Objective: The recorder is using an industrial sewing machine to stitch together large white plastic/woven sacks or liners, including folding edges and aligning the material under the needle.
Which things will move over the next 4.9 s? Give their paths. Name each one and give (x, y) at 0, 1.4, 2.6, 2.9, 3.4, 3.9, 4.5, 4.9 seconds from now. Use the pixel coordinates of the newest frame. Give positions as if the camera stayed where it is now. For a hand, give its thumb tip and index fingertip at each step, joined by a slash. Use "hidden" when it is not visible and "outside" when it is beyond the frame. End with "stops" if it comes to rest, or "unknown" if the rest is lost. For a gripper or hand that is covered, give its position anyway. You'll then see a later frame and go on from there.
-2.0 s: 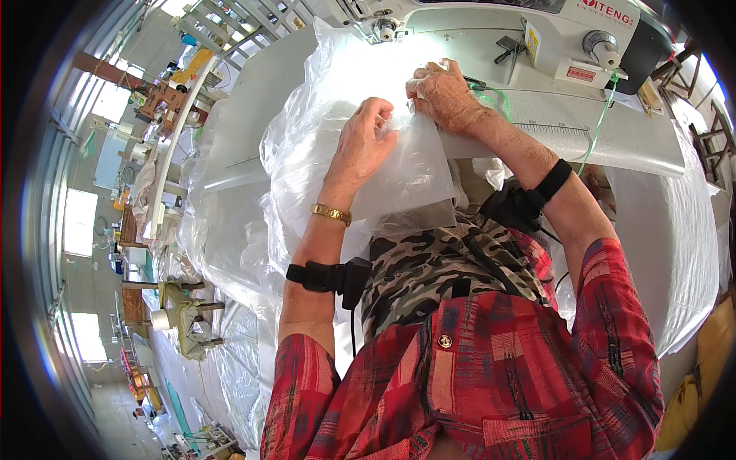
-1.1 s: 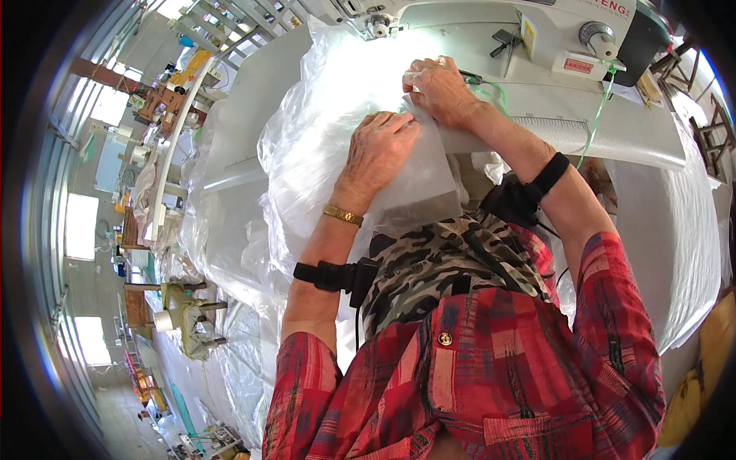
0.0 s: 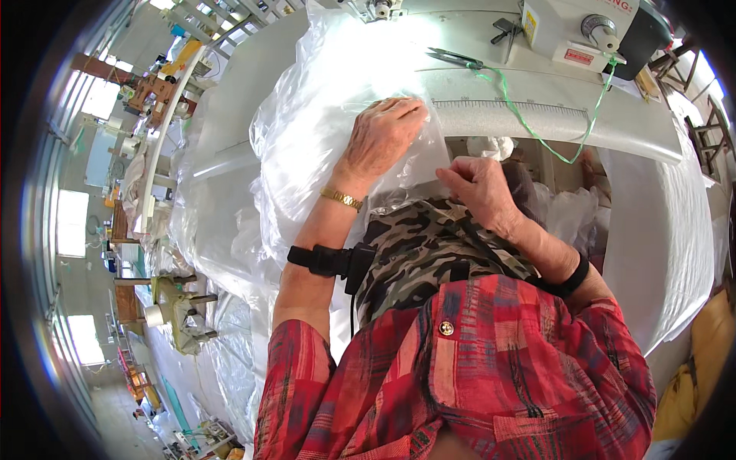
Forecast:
clear plastic liner: (322, 132) (325, 121) (329, 147) (332, 154) (335, 162) (334, 147) (326, 142) (328, 128)
left hand: (418, 123)/(420, 112) (407, 143)/(413, 129) (415, 155)/(430, 148) (443, 162)/(450, 157) (441, 169)/(459, 165) (488, 216)/(484, 188) (425, 173)/(427, 159) (422, 176)/(423, 172)
right hand: (439, 172)/(448, 184) (432, 160)/(430, 144) (447, 169)/(429, 125) (448, 153)/(432, 130) (457, 150)/(434, 145) (451, 156)/(435, 148) (444, 163)/(427, 155) (420, 121)/(404, 101)

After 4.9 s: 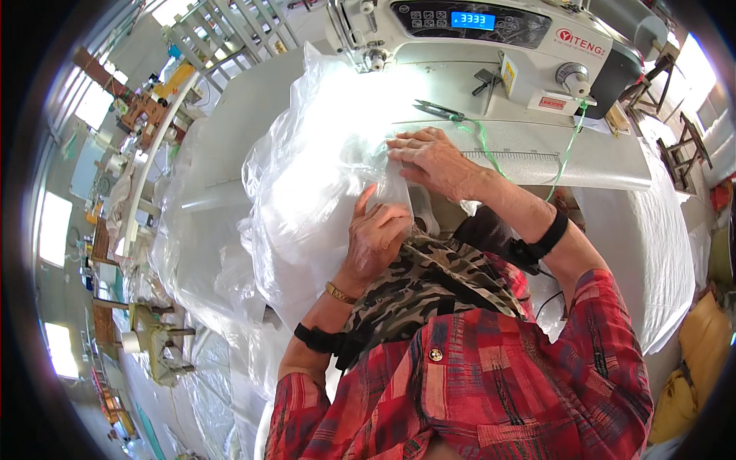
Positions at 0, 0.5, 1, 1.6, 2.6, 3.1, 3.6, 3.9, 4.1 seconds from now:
clear plastic liner: (320, 178) (316, 169) (303, 154) (298, 147) (291, 142) (294, 151) (286, 158) (287, 143) (284, 141)
left hand: (406, 226)/(408, 222) (390, 221)/(390, 226) (368, 198)/(364, 203) (373, 153)/(371, 153) (376, 115)/(375, 116) (388, 103)/(388, 105) (383, 119)/(390, 106) (372, 117)/(374, 113) (366, 114)/(362, 109)
right hand: (405, 174)/(390, 154) (374, 152)/(381, 124) (363, 152)/(365, 119) (371, 143)/(363, 125) (392, 118)/(390, 113) (400, 102)/(402, 101) (392, 109)/(386, 106) (387, 115)/(387, 108) (381, 115)/(384, 112)

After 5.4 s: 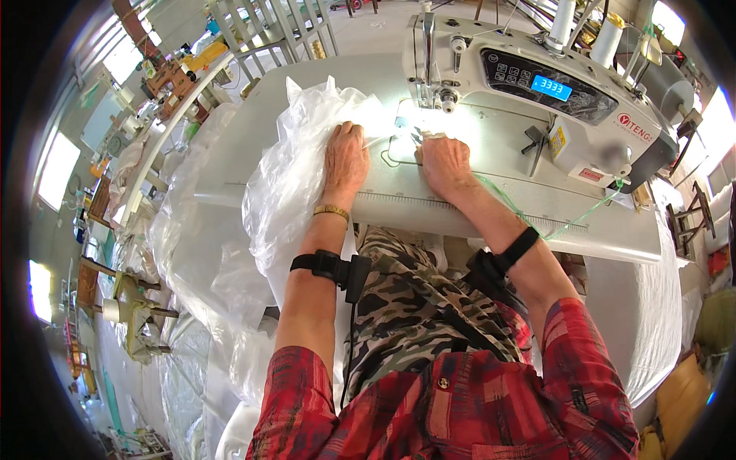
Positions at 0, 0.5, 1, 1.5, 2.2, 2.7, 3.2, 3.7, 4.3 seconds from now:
clear plastic liner: (293, 167) (285, 162) (354, 152) (429, 199) (343, 224) (359, 234) (353, 198) (364, 205) (367, 210)
white woven sack sheet: (638, 305) (638, 305) (638, 305) (638, 305) (638, 305) (638, 305) (637, 325) (619, 335) (621, 339)
black thread snips on a green cord: (420, 138) (459, 155) hidden hidden hidden hidden hidden hidden hidden
left hand: (361, 143)/(359, 139) (351, 135)/(350, 135) (463, 202)/(474, 175) (304, 243)/(308, 239) (201, 236)/(196, 247) (331, 202)/(328, 183) (360, 183)/(354, 164) (396, 185)/(391, 174) (399, 196)/(397, 178)
right hand: (425, 155)/(430, 152) (450, 161)/(458, 150) (421, 206)/(407, 200) (612, 247)/(599, 223) (549, 194)/(539, 184) (527, 217)/(547, 196) (604, 380)/(624, 375) (625, 381)/(625, 381) (659, 355)/(654, 359)

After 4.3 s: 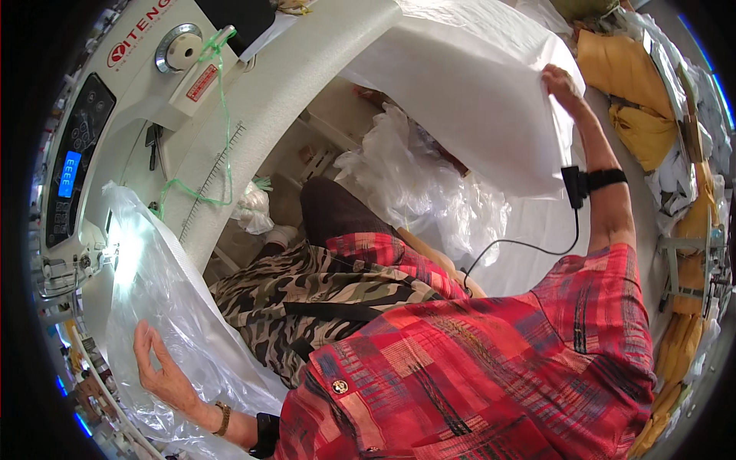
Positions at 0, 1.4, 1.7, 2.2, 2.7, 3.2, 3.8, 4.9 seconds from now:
clear plastic liner: (178, 328) (169, 386) stops
white woven sack sheet: (483, 98) (339, 272) (330, 291) hidden (136, 434) hidden (142, 431) (200, 390)
left hand: (150, 335)/(141, 323) (200, 255)/(215, 227) (176, 298)/(181, 272) (208, 405)/(200, 389) (203, 440)/(194, 427) (162, 388)/(157, 372) (170, 385)/(166, 371) outside
right hand: (544, 71)/(543, 78) (437, 196)/(422, 199) (371, 163)/(363, 163) (54, 287)/(57, 240) (78, 222)/(89, 176) (142, 350)/(108, 342) unknown

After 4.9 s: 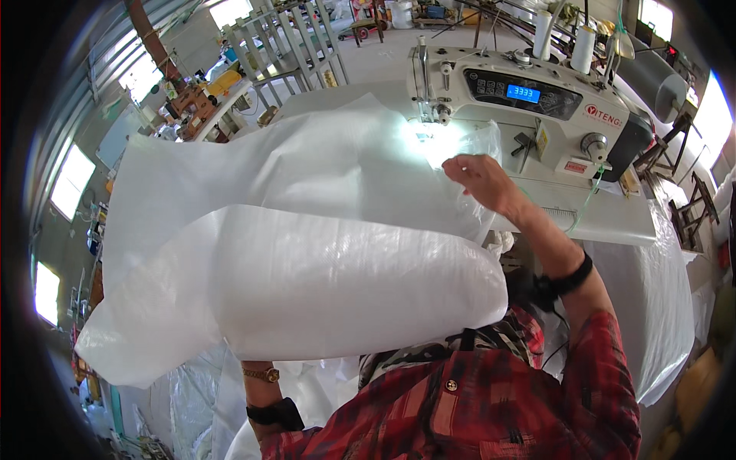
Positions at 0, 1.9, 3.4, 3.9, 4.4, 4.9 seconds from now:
clear plastic liner: (477, 144) (311, 189) (297, 191) (298, 194) (288, 188) (256, 201)
white woven sack sheet: (299, 242) (377, 260) (357, 280) (345, 278) (371, 271) (398, 236)
left hand: (229, 340)/(232, 332) (388, 170)/(382, 156) (456, 197)/(449, 187) (460, 200)/(454, 192) (449, 169)/(435, 153) (407, 70)/(409, 75)
right hand: (447, 168)/(446, 174) (479, 235)/(480, 221) (463, 174)/(459, 180) (467, 186)/(460, 184) (458, 160)/(450, 161) (448, 200)/(448, 174)

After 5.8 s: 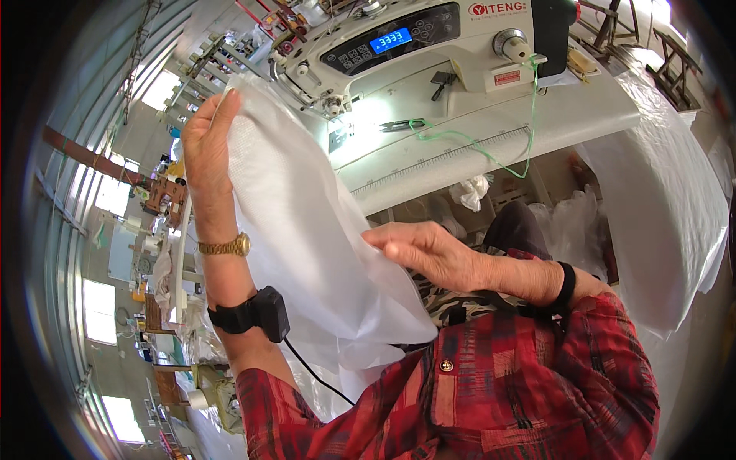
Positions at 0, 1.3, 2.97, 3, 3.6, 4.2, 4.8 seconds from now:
clear plastic liner: (333, 201) (377, 150) (233, 255) (231, 257) (247, 238) stops
white woven sack sheet: (311, 230) (360, 216) (371, 268) (370, 267) (359, 270) (348, 269) (354, 262)
left hand: (232, 93)/(244, 95) (294, 71)/(303, 83) (371, 123)/(367, 143) (371, 123)/(367, 144) (380, 132)/(380, 157) (370, 136)/(366, 148) (356, 132)/(339, 157)
right hand: (382, 261)/(365, 242) (380, 203)/(384, 154) (385, 155)/(399, 163) (389, 157)/(398, 158) (413, 180)/(386, 131) (379, 152)/(385, 169) (384, 161)/(369, 126)

